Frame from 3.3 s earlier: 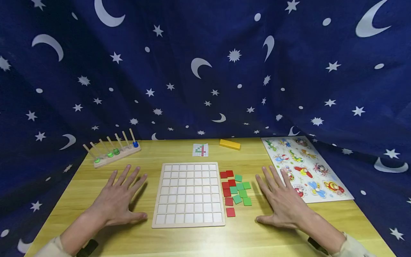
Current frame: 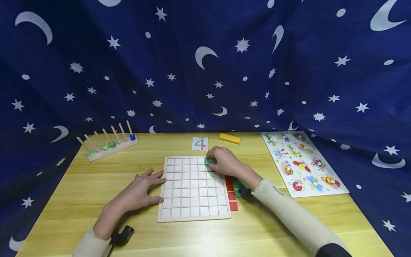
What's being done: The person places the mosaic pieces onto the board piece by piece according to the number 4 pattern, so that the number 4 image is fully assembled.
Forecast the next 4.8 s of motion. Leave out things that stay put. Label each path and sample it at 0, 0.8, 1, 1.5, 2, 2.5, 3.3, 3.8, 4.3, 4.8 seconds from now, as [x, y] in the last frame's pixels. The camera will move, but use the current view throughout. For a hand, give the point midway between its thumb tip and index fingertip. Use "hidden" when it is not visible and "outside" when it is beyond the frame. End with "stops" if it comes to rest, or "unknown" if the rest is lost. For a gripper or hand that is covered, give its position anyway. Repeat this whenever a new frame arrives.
green square mosaic tile: hidden hidden hidden hidden hidden [243, 176] [237, 170] [216, 170] [201, 168] [194, 168]
right hand: [211, 163] [204, 163] [204, 163] [221, 164] [243, 176] [245, 178] [240, 173] [220, 172] [203, 171] [197, 170]

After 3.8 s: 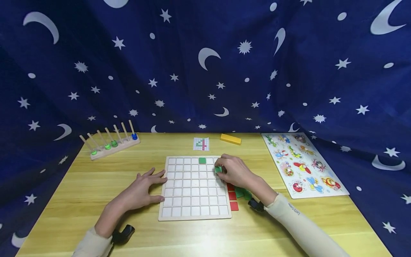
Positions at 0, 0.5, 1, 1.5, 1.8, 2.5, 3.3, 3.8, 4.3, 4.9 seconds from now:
green square mosaic tile: [218, 170] [202, 168] [196, 167] stops
bright green square mosaic tile: hidden hidden [251, 179] [251, 179] hidden hidden [251, 179] [239, 174] [220, 174] [202, 175]
right hand: [221, 172] [204, 171] [198, 170] [198, 168] [213, 164] [245, 174] [256, 181] [243, 176] [223, 177] [206, 177]

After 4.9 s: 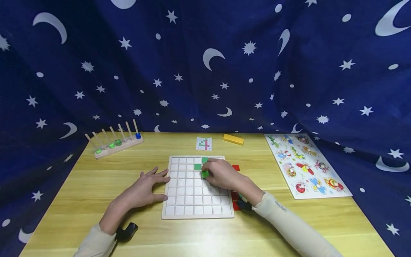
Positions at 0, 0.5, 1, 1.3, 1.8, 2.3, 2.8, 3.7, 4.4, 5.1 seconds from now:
bright green square mosaic tile: [205, 174] [194, 174] [190, 174] stops
bright green square mosaic tile: hidden hidden hidden hidden hidden hidden [251, 195] [249, 194] [214, 188] [197, 179]
right hand: [209, 176] [198, 177] [194, 178] [192, 179] [206, 174] [237, 181] [256, 199] [254, 197] [220, 191] [201, 183]

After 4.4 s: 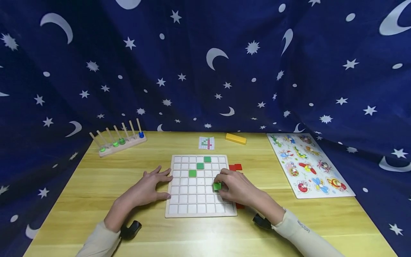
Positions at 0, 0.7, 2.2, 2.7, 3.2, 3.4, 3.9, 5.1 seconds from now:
bright green square mosaic tile: [217, 186] [200, 178] [184, 181] stops
green square mosaic tile: hidden hidden hidden hidden [245, 190] [245, 191] [246, 193] [206, 192]
right hand: [222, 190] [204, 181] [193, 180] [227, 179] [247, 192] [248, 194] [249, 197] [208, 195]

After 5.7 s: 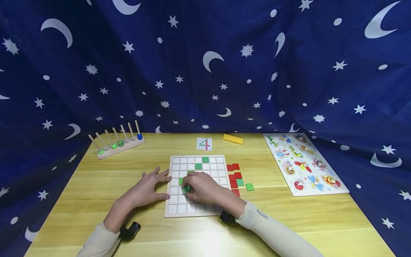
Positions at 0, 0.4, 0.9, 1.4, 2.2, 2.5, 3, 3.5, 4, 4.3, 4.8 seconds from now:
bright green square mosaic tile: [250, 187] [250, 187] [250, 187] [250, 187] [250, 187] [247, 184] [224, 184] [201, 187] [191, 189] stops
right hand: [188, 193] [184, 193] [187, 194] [222, 190] [256, 191] [253, 187] [229, 187] [207, 190] [195, 192] stops

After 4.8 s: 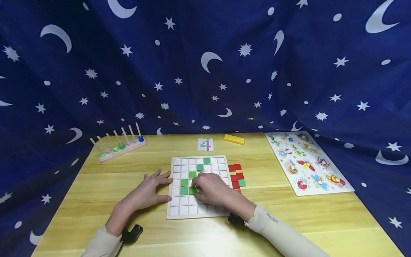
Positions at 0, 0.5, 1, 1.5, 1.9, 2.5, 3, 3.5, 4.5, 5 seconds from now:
green square mosaic tile: [242, 183] [242, 183] [242, 183] [245, 184] [243, 184] [215, 187] [202, 190] stops
right hand: [199, 193] [228, 188] [249, 188] [249, 188] [247, 188] [218, 190] [205, 193] [206, 191] [241, 169] [233, 165]

